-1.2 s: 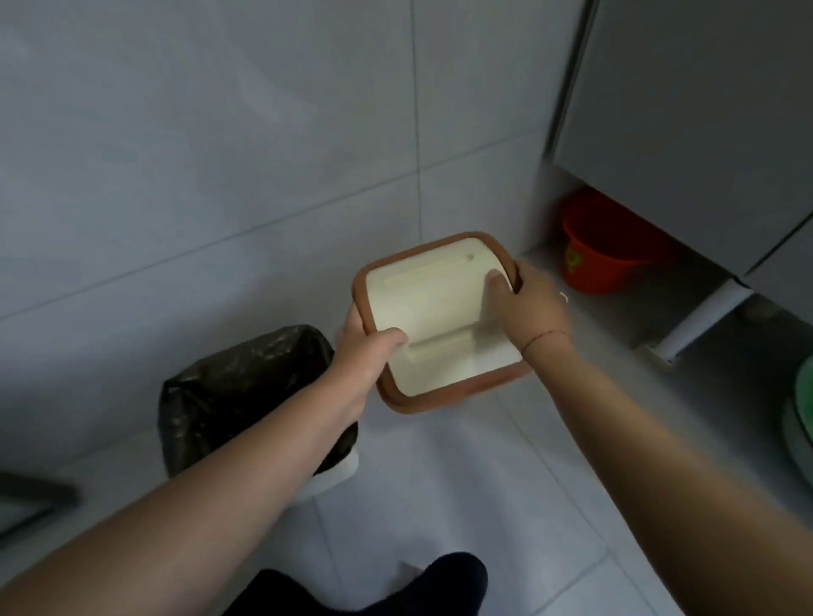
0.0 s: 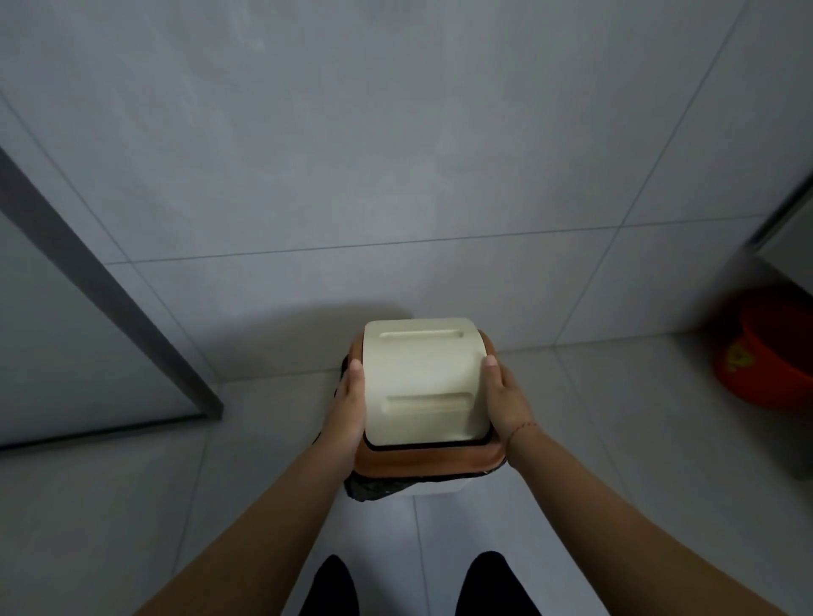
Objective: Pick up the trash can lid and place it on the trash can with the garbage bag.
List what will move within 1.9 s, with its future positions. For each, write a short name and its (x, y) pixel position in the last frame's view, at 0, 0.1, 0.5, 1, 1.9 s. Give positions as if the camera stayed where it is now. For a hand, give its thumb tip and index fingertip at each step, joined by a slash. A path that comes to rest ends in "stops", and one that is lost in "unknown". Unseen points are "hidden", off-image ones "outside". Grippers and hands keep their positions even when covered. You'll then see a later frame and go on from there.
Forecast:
left hand: (353, 358)/(364, 361) (360, 358)/(376, 367) (366, 358)/(382, 367) (368, 362)/(392, 369) (366, 377)/(350, 353)
right hand: (489, 355)/(484, 358) (490, 353)/(481, 357) (489, 348)/(477, 353) (485, 348)/(471, 357) (485, 358)/(481, 335)

